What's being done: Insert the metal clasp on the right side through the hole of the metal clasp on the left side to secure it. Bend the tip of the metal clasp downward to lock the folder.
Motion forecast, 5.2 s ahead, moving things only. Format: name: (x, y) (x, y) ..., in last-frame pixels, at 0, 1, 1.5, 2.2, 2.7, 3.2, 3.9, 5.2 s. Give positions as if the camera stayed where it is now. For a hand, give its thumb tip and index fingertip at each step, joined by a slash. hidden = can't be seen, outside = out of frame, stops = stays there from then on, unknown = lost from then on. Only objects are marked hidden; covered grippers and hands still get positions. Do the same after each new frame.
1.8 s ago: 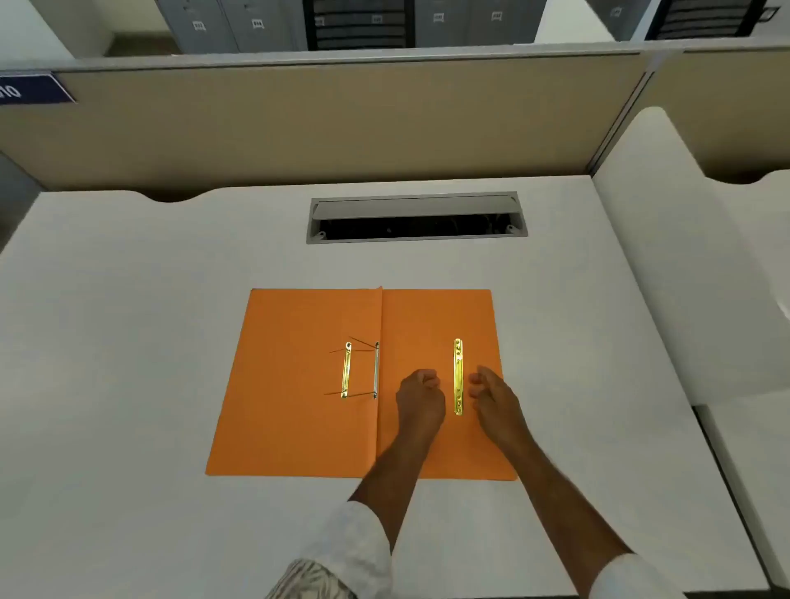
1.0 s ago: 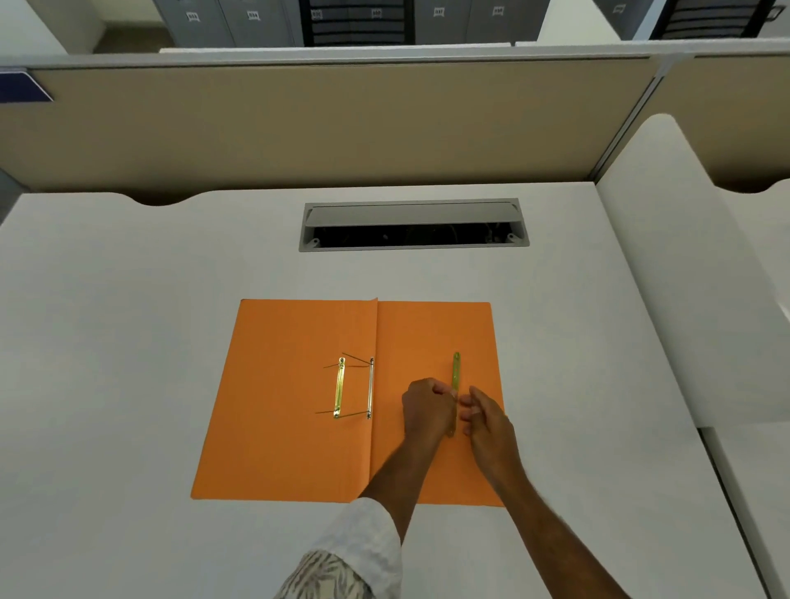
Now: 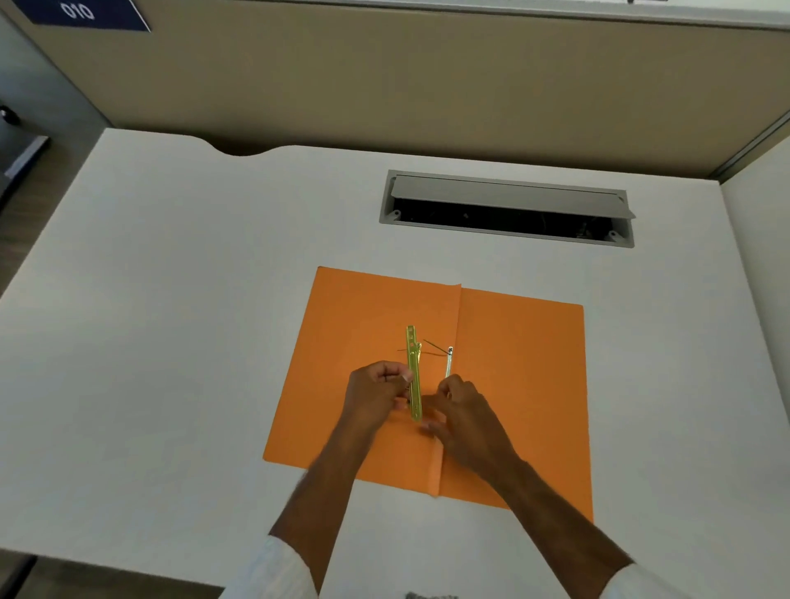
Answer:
long gold metal clasp bar: (413, 373) (435, 376) (428, 376) (438, 380) (441, 381) (458, 390) (450, 397) (452, 400)
left hand: (408, 375)/(411, 377) (429, 377)/(432, 378) (424, 378)/(427, 379) (433, 383)/(437, 384) (436, 383)/(439, 384) (452, 388)/(454, 391) (445, 397)/(448, 399) (447, 365)/(449, 364)
right hand: (423, 426)/(420, 404) (444, 405)/(432, 400) (434, 346)/(430, 328) (446, 355)/(432, 351) (454, 355)/(442, 340) (487, 382)/(494, 353) (464, 397)/(461, 370) (451, 421)/(458, 368)

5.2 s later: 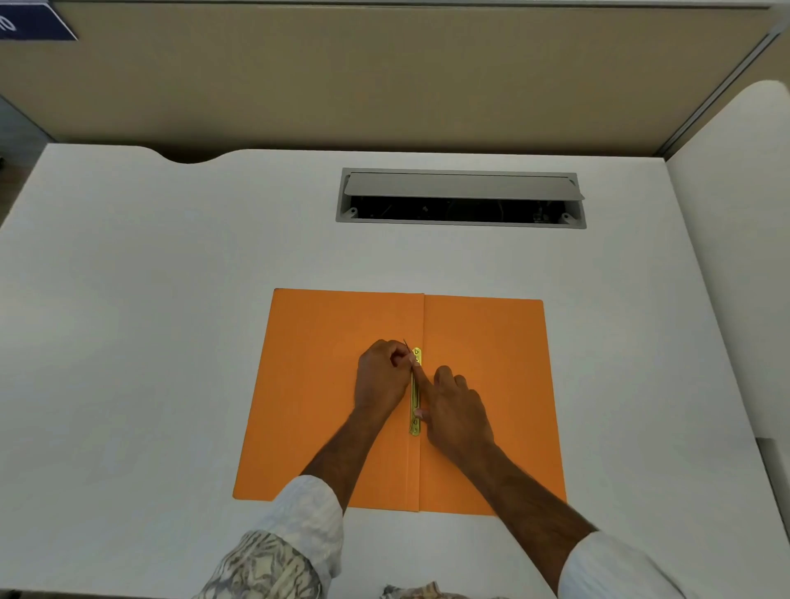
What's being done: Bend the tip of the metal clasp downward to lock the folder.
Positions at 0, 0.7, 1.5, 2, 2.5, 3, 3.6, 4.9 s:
left hand: (408, 358)/(410, 357) (422, 352)/(423, 350) (412, 364)/(414, 361) (407, 433)/(415, 433) (413, 435)/(416, 444) (413, 436)/(415, 447) (413, 442)/(414, 451) (411, 435)/(411, 442)

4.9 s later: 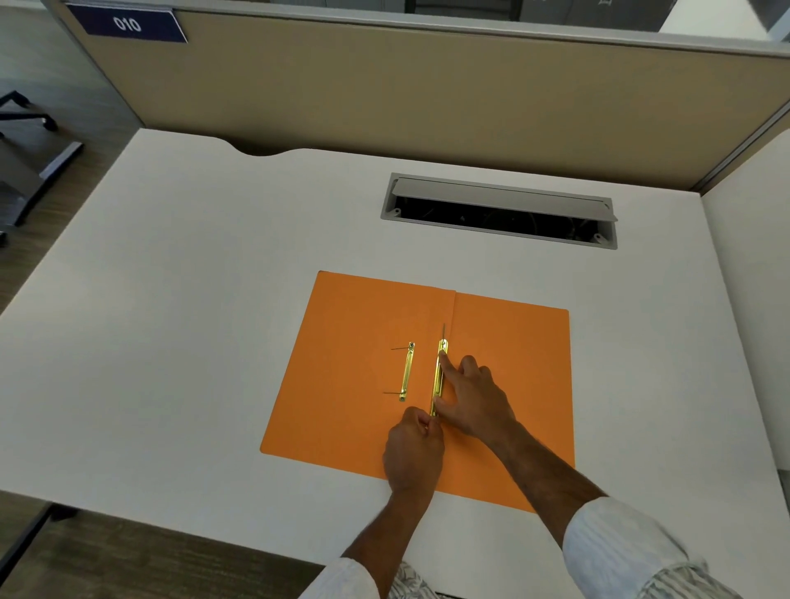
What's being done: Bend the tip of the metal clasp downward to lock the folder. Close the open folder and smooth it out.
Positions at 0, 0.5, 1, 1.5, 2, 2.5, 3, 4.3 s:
orange paper folder: (436, 385) (436, 385) (420, 383) (425, 383) (489, 381) (488, 388) (481, 390) (314, 305)
left hand: (431, 415)/(430, 422) (343, 433)/(341, 431) (256, 411)/(251, 415) (333, 417)/(334, 420) (556, 487)/(547, 456) (585, 489)/(575, 454) (582, 495)/(566, 468) (326, 366)/(319, 336)
right hand: (432, 398)/(444, 353) (445, 452)/(452, 399) (426, 472)/(427, 409) (449, 445)/(447, 407) (536, 493)/(539, 454) (560, 487)/(577, 438) (585, 486)/(570, 446) (341, 377)/(367, 355)

